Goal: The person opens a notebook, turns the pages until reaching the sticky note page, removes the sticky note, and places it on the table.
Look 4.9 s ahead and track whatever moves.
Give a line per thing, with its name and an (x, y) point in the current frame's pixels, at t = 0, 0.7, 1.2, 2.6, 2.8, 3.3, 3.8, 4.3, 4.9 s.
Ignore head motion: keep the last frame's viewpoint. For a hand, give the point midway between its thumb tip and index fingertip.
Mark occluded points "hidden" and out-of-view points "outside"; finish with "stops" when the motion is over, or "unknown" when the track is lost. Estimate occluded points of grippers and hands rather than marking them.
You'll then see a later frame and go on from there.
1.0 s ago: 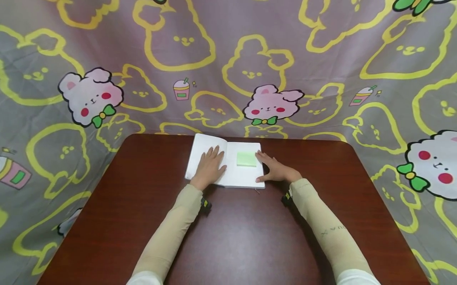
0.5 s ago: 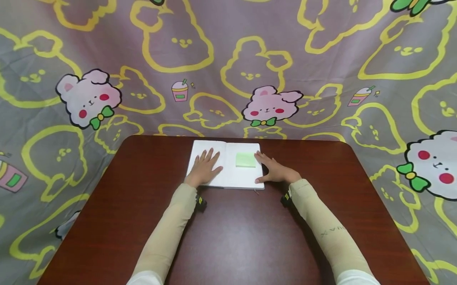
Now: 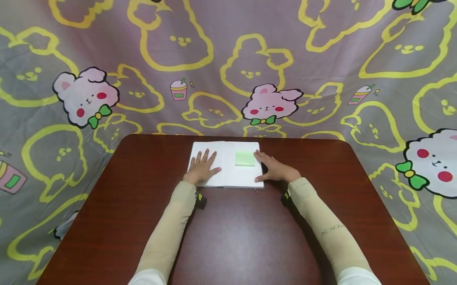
green sticky note: (245, 159) (241, 158) (239, 156) (242, 155) (242, 154) (245, 152) (259, 145) (272, 142) (271, 156)
right hand: (255, 167) (239, 159) (239, 159) (241, 153) (241, 152) (250, 154) (261, 147) (273, 146) (272, 163)

